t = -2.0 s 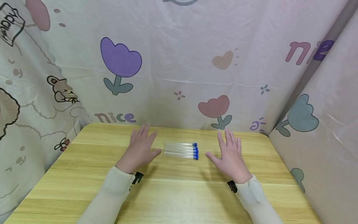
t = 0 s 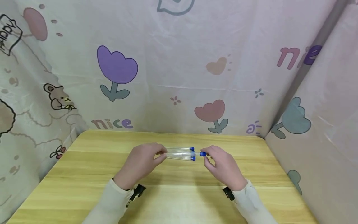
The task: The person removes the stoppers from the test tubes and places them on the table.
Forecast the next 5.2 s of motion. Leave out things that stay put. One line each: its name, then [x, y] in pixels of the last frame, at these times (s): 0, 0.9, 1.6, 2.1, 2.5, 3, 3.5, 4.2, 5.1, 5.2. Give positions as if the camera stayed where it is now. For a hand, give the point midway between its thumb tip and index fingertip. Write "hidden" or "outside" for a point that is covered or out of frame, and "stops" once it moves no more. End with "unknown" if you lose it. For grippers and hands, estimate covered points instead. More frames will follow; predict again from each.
clear test tube: [182, 154] [183, 147] [182, 147] [181, 147] [181, 148] [180, 149] [179, 144] stops
blue stopper: [203, 154] [208, 147] [206, 148] [206, 148] [205, 149] [203, 152] [203, 144] [201, 147] stops
left hand: [163, 158] [160, 149] [159, 151] [159, 150] [157, 152] [157, 151] [156, 147] [152, 144] [155, 148] [155, 148]
right hand: [200, 156] [204, 150] [202, 150] [202, 151] [201, 152] [200, 155] [199, 147] [195, 150] stops

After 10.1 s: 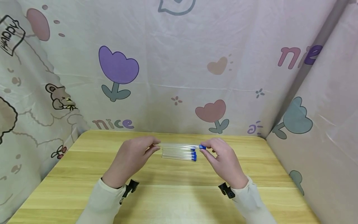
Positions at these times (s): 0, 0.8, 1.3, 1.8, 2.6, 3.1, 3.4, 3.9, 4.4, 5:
right hand: [197, 150] [198, 149] [202, 152] [202, 153] [200, 150] [199, 153] [197, 156] [196, 160] [196, 159] [199, 154]

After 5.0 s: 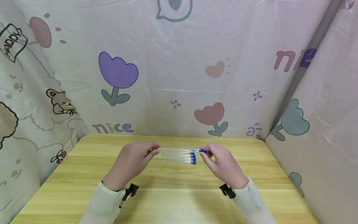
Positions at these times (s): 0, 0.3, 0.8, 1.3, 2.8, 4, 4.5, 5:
clear test tube: [179, 149] [178, 149] [178, 150] [178, 150] [177, 151] [176, 151] [177, 161] [175, 171]
left hand: [155, 151] [154, 151] [154, 151] [153, 151] [153, 151] [153, 154] [157, 161] [158, 172]

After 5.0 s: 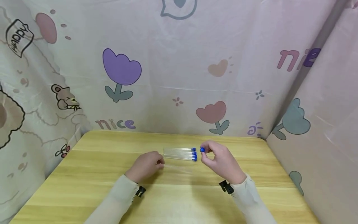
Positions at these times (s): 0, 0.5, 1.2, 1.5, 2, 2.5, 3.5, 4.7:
blue stopper: [202, 150] [200, 153] [232, 161] [229, 161] [228, 163] hidden hidden hidden
clear test tube: [178, 158] [178, 158] [178, 158] [178, 158] [178, 158] [178, 158] [179, 159] [184, 148]
blue stopper: [195, 159] [195, 159] [195, 159] [195, 159] [195, 159] [195, 159] [194, 159] [209, 148]
left hand: [159, 168] [161, 174] [161, 174] [161, 174] [161, 175] [162, 159] [163, 161] [161, 153]
right hand: [198, 153] [196, 157] [228, 165] [226, 165] [224, 148] [205, 143] [203, 151] [203, 150]

